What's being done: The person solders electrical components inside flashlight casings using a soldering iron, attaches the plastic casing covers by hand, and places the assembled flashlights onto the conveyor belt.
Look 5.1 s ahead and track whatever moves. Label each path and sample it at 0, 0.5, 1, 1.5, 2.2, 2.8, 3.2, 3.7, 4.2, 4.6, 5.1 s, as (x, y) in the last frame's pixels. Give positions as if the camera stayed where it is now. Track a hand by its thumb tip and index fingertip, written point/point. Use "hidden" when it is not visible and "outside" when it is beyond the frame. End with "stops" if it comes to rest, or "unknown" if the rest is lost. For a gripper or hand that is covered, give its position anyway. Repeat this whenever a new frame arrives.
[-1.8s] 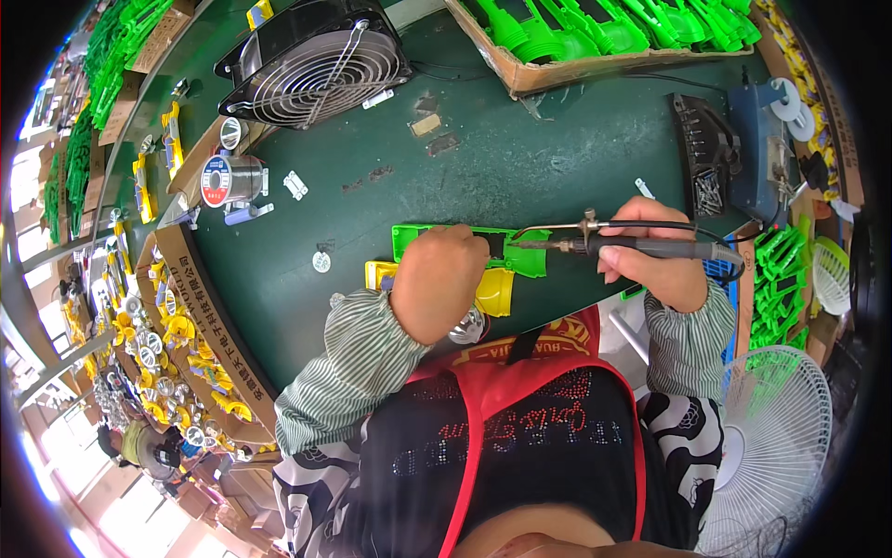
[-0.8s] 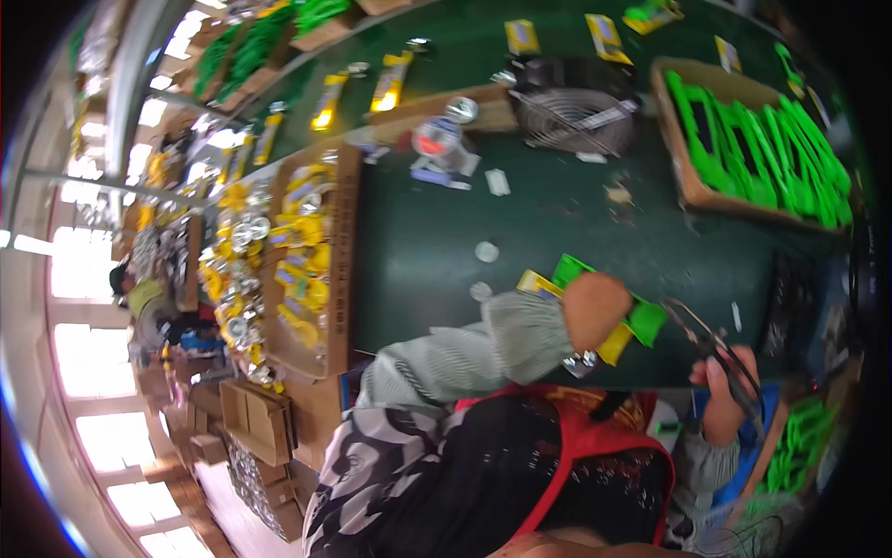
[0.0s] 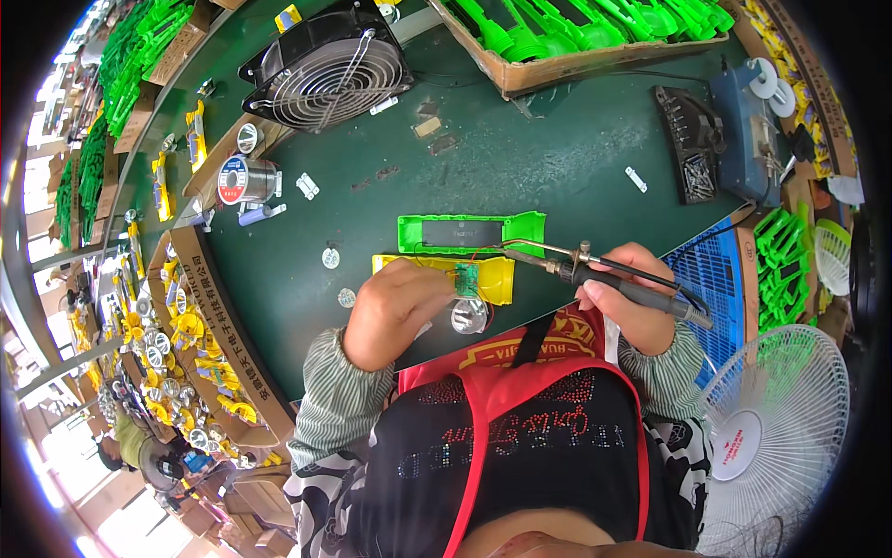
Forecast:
soldering iron: (613, 282) (586, 304) (574, 305) (572, 306) (591, 303) (594, 302) (572, 305) (568, 305) (614, 277) (689, 107) (609, 32)
green flashlight cover: (471, 233) (471, 233) (471, 233) (471, 233) (471, 233) (471, 233) (471, 233) (471, 233) (471, 233) (471, 233) (467, 258)
left hand: (443, 302)/(446, 290) (451, 292)/(450, 282) (451, 292)/(448, 283) (451, 292)/(449, 284) (400, 301)/(387, 293) (444, 284)/(443, 277) (454, 296)/(452, 287) unknown
right hand: (588, 291)/(592, 269) (562, 314)/(566, 297) (546, 311)/(549, 296) (545, 317)/(550, 302) (566, 310)/(570, 293) (575, 311)/(577, 294) (551, 315)/(559, 298) (547, 318)/(556, 301) (592, 289)/(597, 268) (656, 94)/(673, 60) (572, 38)/outside

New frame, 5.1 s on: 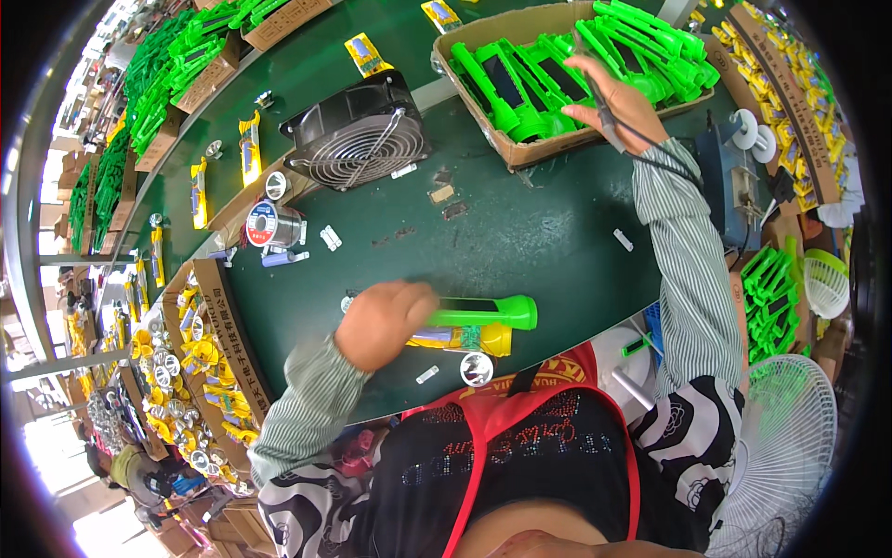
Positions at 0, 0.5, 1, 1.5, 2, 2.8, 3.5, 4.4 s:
soldering iron: (602, 105) (595, 99) (596, 110) (593, 104) (639, 104) (572, 238) (546, 278) (544, 283)
green flashlight cover: (471, 311) (420, 273) (270, 4) (320, 29) (324, 24) (324, 24) (324, 24) hidden
yellow flashlight casing with circuit board: (457, 338) (441, 299) (291, 1) (337, 36) (339, 30) (339, 30) (339, 30) hidden
green flashlight cover: hidden hidden (539, 82) (532, 73) (575, 63) (501, 224) (472, 283) (464, 279)
yellow flashlight casing with circuit board: (365, 54) (365, 54) (365, 54) (365, 54) (361, 37) (447, 318) stops
green flashlight cover: hidden hidden hidden hidden hidden (540, 151) (552, 171) (552, 171)
left hand: (419, 323)/(427, 301) (379, 337)/(387, 290) (277, 41)/(254, 19) (335, 69)/(320, 39) (340, 45)/(365, 29) (437, 342)/(451, 302) (496, 311)/(497, 289) (423, 280)/(421, 275)
right hand: (570, 111)/(571, 64) (577, 107)/(562, 58) (586, 109)/(569, 72) (591, 110)/(570, 71) (624, 106)/(615, 61) (557, 255)/(547, 220) (532, 296)/(516, 275) (517, 291)/(522, 278)

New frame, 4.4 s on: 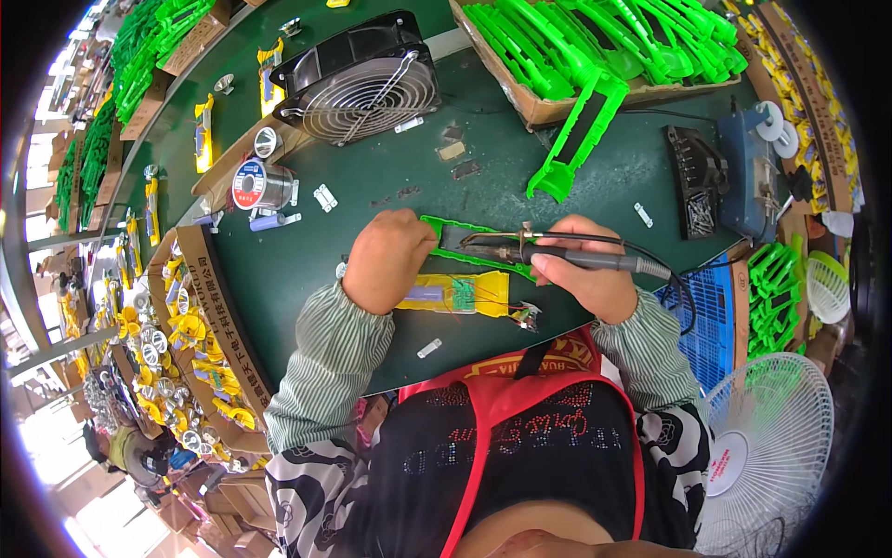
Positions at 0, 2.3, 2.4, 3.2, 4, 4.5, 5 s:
soldering iron: (564, 257) (621, 278) (621, 278) (627, 273) (609, 258) stops
left hand: (429, 246)/(427, 241) (429, 250)/(427, 241) (429, 252)/(428, 243) (496, 263)/(494, 260) stops
right hand: (536, 263)/(540, 249) (600, 282)/(602, 267) unknown

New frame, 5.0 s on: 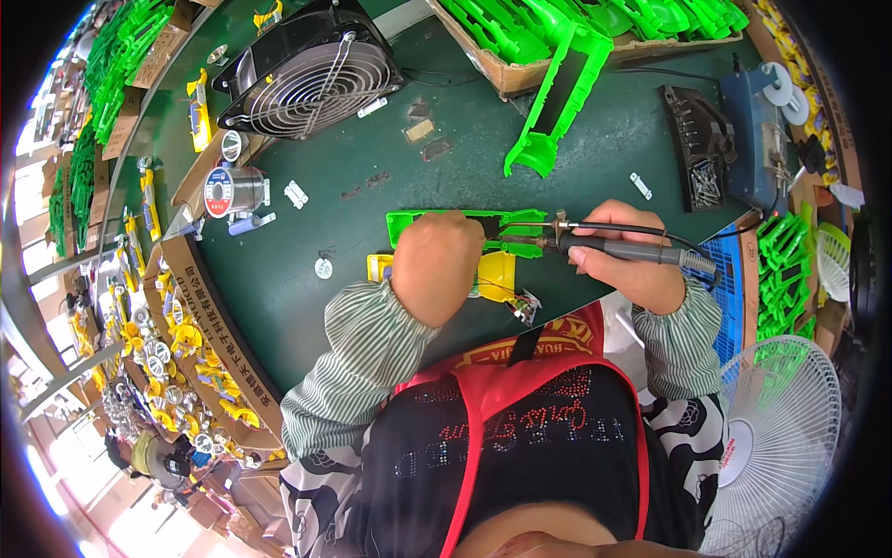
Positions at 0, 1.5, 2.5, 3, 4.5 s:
soldering iron: (602, 246) (629, 279) (618, 263) (601, 255) (633, 291)
left hand: (472, 244)/(470, 242) (474, 246)/(473, 237) (480, 256)/(478, 249) (480, 261)/(476, 258) (481, 253)/(475, 253)
right hand: (576, 256)/(582, 243) (606, 287)/(611, 266) (596, 272)/(599, 257) (577, 267)/(584, 253) (607, 298)/(614, 276)

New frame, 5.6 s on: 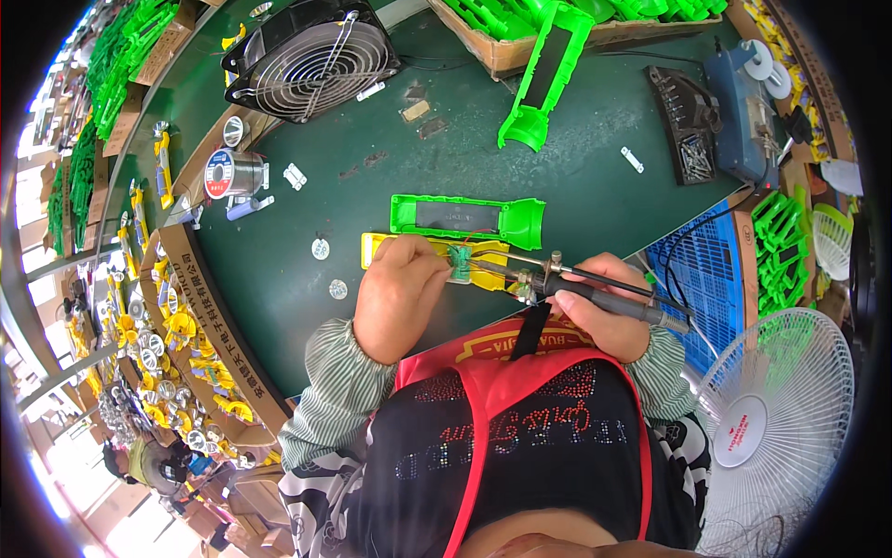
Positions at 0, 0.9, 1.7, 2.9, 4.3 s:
soldering iron: (583, 293) (567, 295) (580, 289) (568, 297) (653, 152)
left hand: (442, 276)/(440, 267) (442, 275)/(438, 269) (412, 280)/(403, 251) (446, 280)/(444, 272) (433, 271)/(433, 258)
right hand: (559, 301)/(565, 280) (539, 301)/(546, 287) (556, 301)/(562, 282) (547, 309)/(554, 291) (605, 144)/(631, 96)

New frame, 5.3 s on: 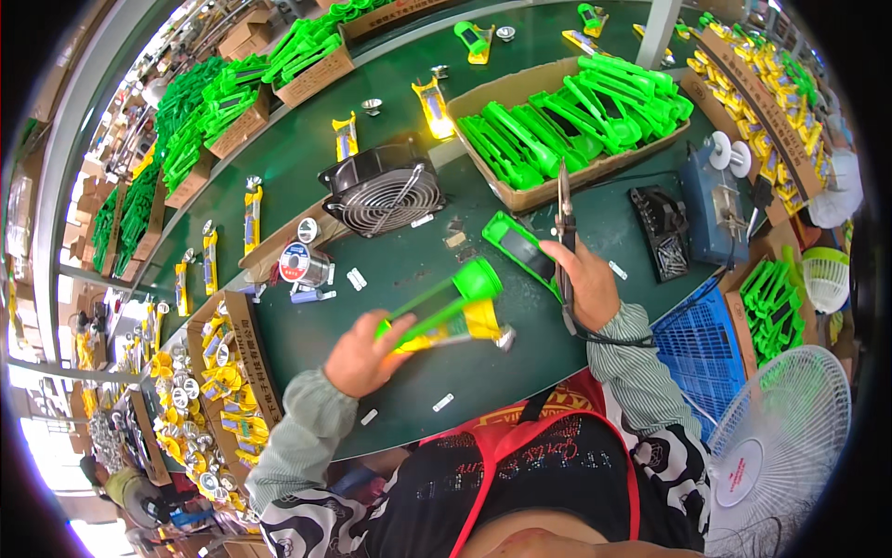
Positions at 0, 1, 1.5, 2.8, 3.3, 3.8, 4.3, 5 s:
soldering iron: (566, 251) (564, 281) (553, 284) (522, 318) (552, 316) (527, 318) (562, 332) (531, 318)
green flashlight cover: (439, 301) (401, 71) (408, 76) (408, 76) hidden hidden hidden hidden
yellow flashlight casing with circuit board: (449, 328) (415, 76) (423, 81) (423, 81) hidden hidden hidden hidden
green flashlight cover: (527, 251) (524, 285) (515, 280) (484, 326) (497, 328) (479, 325) stops
yellow flashlight casing with circuit board: (432, 107) (432, 107) (427, 113) (444, 357) (450, 358) (451, 361) (461, 363) (461, 363)
left hand: (404, 357)/(410, 318) (414, 102)/(394, 79) (435, 135)/(434, 120) (483, 388)/(497, 374) (494, 403)/(507, 389) (492, 416)/(501, 404) (439, 330)/(438, 325) (444, 330)/(442, 327)
right hand: (562, 272)/(545, 245) (557, 313)/(532, 296) (554, 312)/(526, 290) (527, 344)/(500, 330) (543, 346)/(525, 324) (531, 349)/(505, 328) (551, 338)/(548, 310) (511, 327)/(514, 319)

